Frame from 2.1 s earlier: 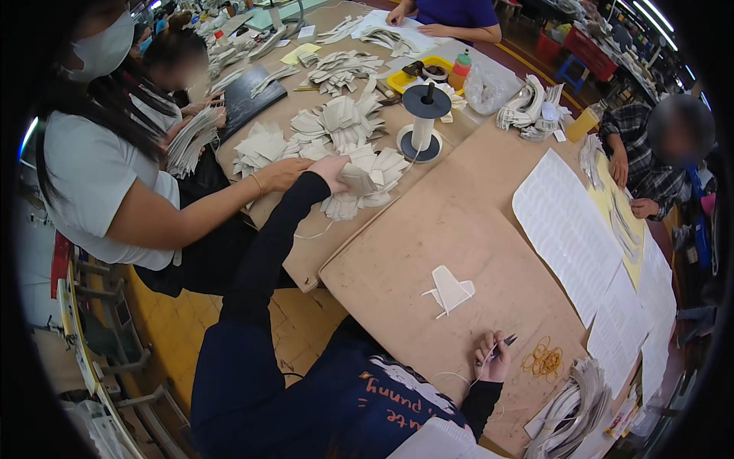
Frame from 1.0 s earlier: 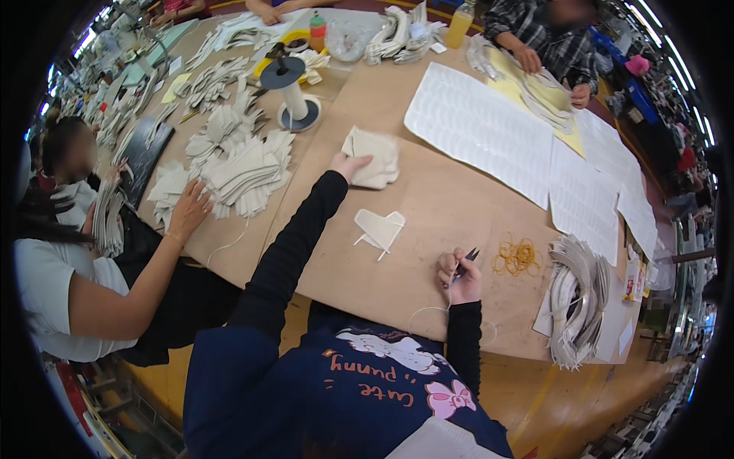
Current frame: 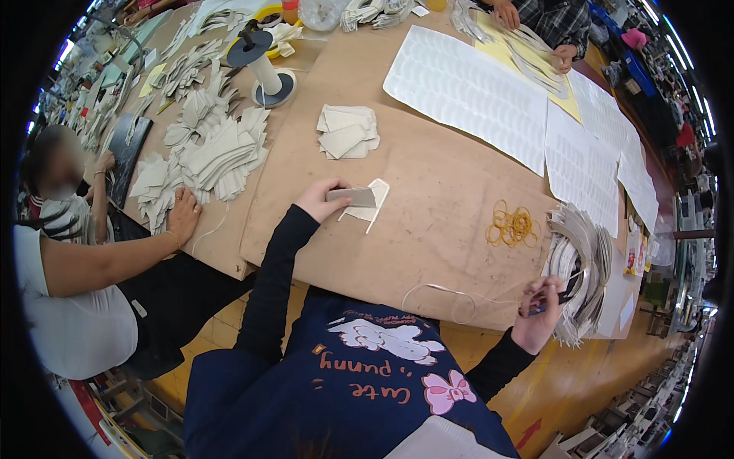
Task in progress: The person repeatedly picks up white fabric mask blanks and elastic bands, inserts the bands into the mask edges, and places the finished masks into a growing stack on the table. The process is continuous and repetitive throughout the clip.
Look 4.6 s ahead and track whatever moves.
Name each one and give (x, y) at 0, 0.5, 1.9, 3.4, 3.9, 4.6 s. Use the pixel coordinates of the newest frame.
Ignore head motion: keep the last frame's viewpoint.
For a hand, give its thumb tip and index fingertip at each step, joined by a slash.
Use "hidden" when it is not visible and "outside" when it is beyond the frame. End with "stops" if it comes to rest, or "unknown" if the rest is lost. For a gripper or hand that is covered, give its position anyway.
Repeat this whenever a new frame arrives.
black thread snips: (539, 303) (584, 322) (432, 255) (452, 270) (427, 244) (456, 253)
white fabric piece with band ends: (350, 197) (367, 208) (278, 194) stops
long white band: (459, 294) (470, 293) hidden (433, 269) (402, 244) (434, 269)
left hand: (352, 205)/(351, 190) (363, 192)/(385, 195) (392, 257)/(397, 248) (410, 240)/(408, 237) (390, 233)/(391, 221) (363, 219)/(349, 208)
right hand: (553, 285)/(549, 278) (597, 301)/(594, 295) (398, 256)/(394, 238) (441, 266)/(442, 248) (405, 244)/(402, 241) (438, 250)/(435, 250)

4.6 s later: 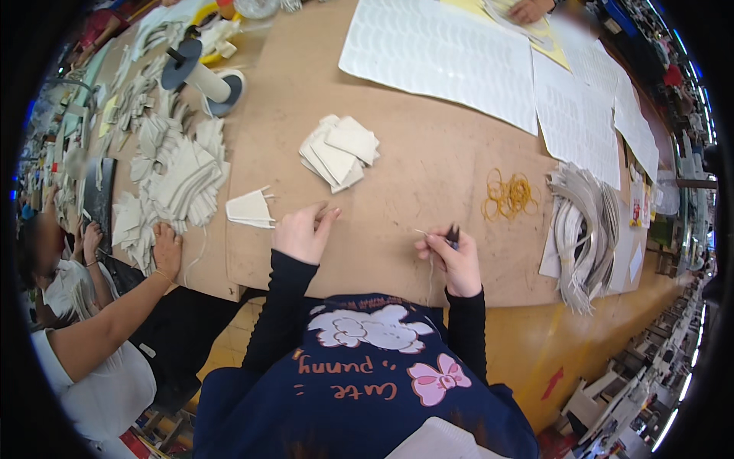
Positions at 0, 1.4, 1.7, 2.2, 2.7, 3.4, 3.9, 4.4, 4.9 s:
black thread snips: (452, 238) (624, 359) (611, 325) (557, 285) (521, 248) (411, 235) (408, 229) stops
stack of white fabric blanks: (339, 151) (352, 152) (369, 142) (371, 136) stops
single white fabric blank: hidden hidden hidden (361, 143) (380, 229) (374, 228) stops
long white band: (430, 258) (549, 324) (553, 309) (563, 256) (542, 258) (374, 229) (373, 219) stops
left hand: (345, 217)/(329, 206) (352, 153)/(348, 119) (384, 156)/(371, 114) (355, 149)/(345, 130) (365, 225)/(388, 214) (355, 227)/(352, 225) (353, 215)/(347, 215) stops
right hand: (431, 237)/(429, 237) (647, 362)/(647, 354) (633, 314)/(631, 304) (566, 261)/(560, 258) (494, 240)/(492, 235) (386, 236)/(387, 242) (390, 228)/(393, 239) stops

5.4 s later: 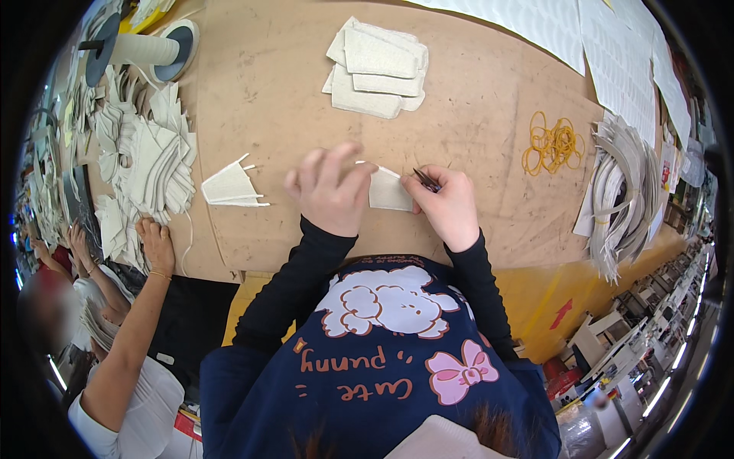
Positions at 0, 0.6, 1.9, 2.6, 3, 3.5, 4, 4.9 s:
black thread snips: (427, 180) (449, 194) (447, 195) (574, 180) (643, 188) (564, 229) (482, 261) (462, 216)
long white band: (387, 171) (403, 181) (408, 181) (531, 209) (480, 233) (470, 226) (469, 231) (423, 231)
left hand: (363, 172)/(364, 164) (358, 198)/(376, 170) (385, 213)/(403, 184) (461, 235)/(466, 189) (460, 239)/(467, 240) (460, 228)/(461, 226) (460, 234)/(461, 231) (400, 206)/(406, 198)
right hand: (408, 180)/(412, 191) (428, 197)/(432, 209) (431, 197)/(434, 202) (549, 165)/(536, 160) (638, 164)/(628, 166) (583, 240)/(588, 236) (485, 234)/(476, 224) (441, 212)/(449, 171)

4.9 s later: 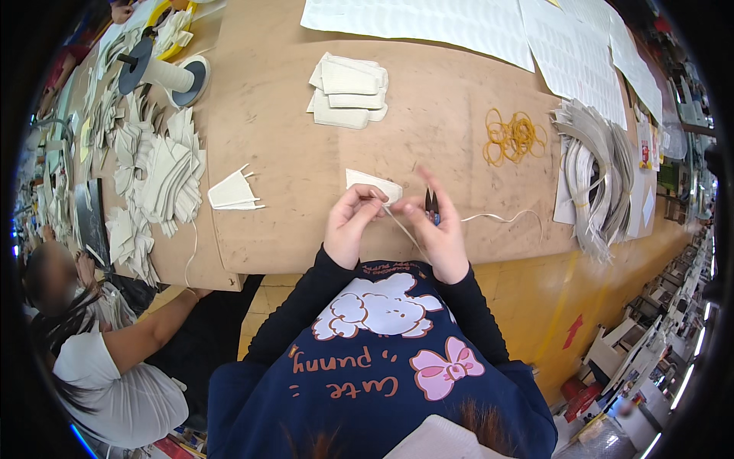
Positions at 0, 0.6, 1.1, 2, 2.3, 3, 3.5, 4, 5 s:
black thread snips: (432, 207) (415, 218) (403, 190) (578, 290) (608, 310) (617, 324) (472, 239) (447, 213) (414, 192)
long white band: (398, 224) (377, 210) (360, 185) (430, 214) (442, 247) (447, 291) (397, 225) (371, 203) (369, 183)
left hand: (375, 202)/(380, 195) (358, 198)/(358, 192) (333, 176)/(329, 170) (255, 164)/(255, 156) (190, 162)/(190, 151) (105, 197)/(106, 186) (356, 222)/(355, 205) (326, 198)/(322, 192) (334, 188)/(342, 177)
right hand: (410, 202)/(416, 170) (391, 219)/(389, 199) (376, 201)/(381, 210) (590, 332)/(586, 338) (592, 303)/(588, 309) (603, 322)/(606, 309) (429, 245)/(425, 210) (410, 218)/(412, 225) (394, 191)/(402, 201)

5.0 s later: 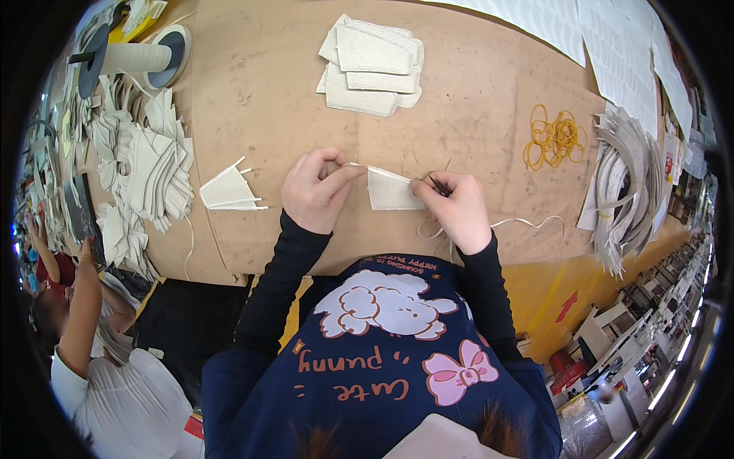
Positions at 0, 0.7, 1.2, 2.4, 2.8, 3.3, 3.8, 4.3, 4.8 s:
black thread snips: (440, 187) (441, 185) (446, 183) (438, 182) (455, 186) (453, 188) (449, 186) (450, 191) (444, 226)
long white band: (390, 174) (391, 174) (393, 174) (398, 173) (410, 178) (411, 179) (415, 179) (418, 180) (425, 187)
left hand: (348, 180)/(359, 168) (338, 187)/(359, 168) (356, 207)/(380, 178) (360, 205)/(379, 172) (368, 209)/(391, 174) (370, 207)/(394, 174) (382, 210)/(412, 181) (392, 207)/(419, 182) (392, 205)/(418, 181)
right hand: (419, 185)/(424, 194) (419, 185)/(421, 197) (418, 184)/(422, 198) (421, 182)/(424, 187) (434, 188)/(438, 195) (435, 189)/(439, 197) (435, 188)/(437, 195) (436, 187)/(441, 189) (438, 208)/(437, 199)

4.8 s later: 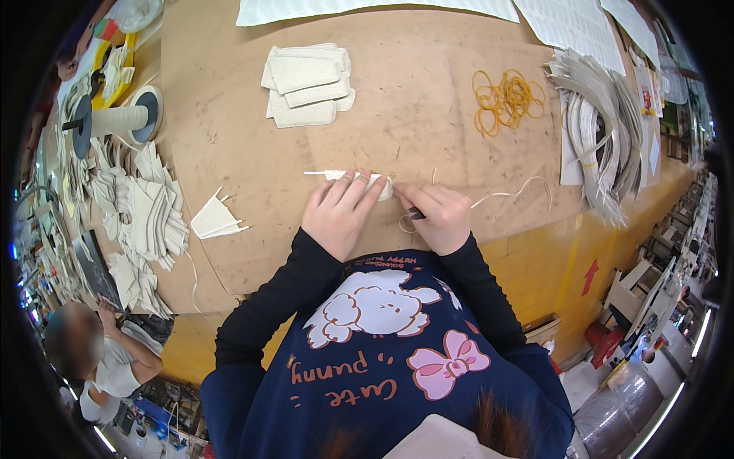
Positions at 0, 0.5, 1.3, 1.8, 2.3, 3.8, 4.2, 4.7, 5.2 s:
black thread snips: (415, 213) (401, 217) (392, 216) (393, 222) (390, 215) (420, 190) (409, 224) (403, 235) (393, 234)
single white fabric blank: (360, 186) (360, 185) (360, 185) (360, 185) (360, 191) (377, 228) (376, 241) (374, 238) (368, 235)
long white band: (388, 180) (387, 179) (388, 179) (389, 181) (384, 182) (379, 196) (367, 205) (365, 204) (361, 203)
left hand: (362, 205)/(380, 176) (358, 203)/(381, 174) (355, 204)/(381, 174) (360, 203)/(381, 177) (357, 208)/(377, 180) (367, 211)/(372, 199) (358, 205)/(365, 201) (351, 202)/(360, 202) (349, 199)/(357, 200)
right hand: (406, 197)/(402, 189) (407, 207)/(396, 193) (405, 207)/(395, 194) (403, 213)/(401, 206) (400, 212)/(398, 202) (385, 201)/(382, 197) (383, 214)/(380, 207) (395, 219)/(382, 213) (392, 217)/(377, 215)

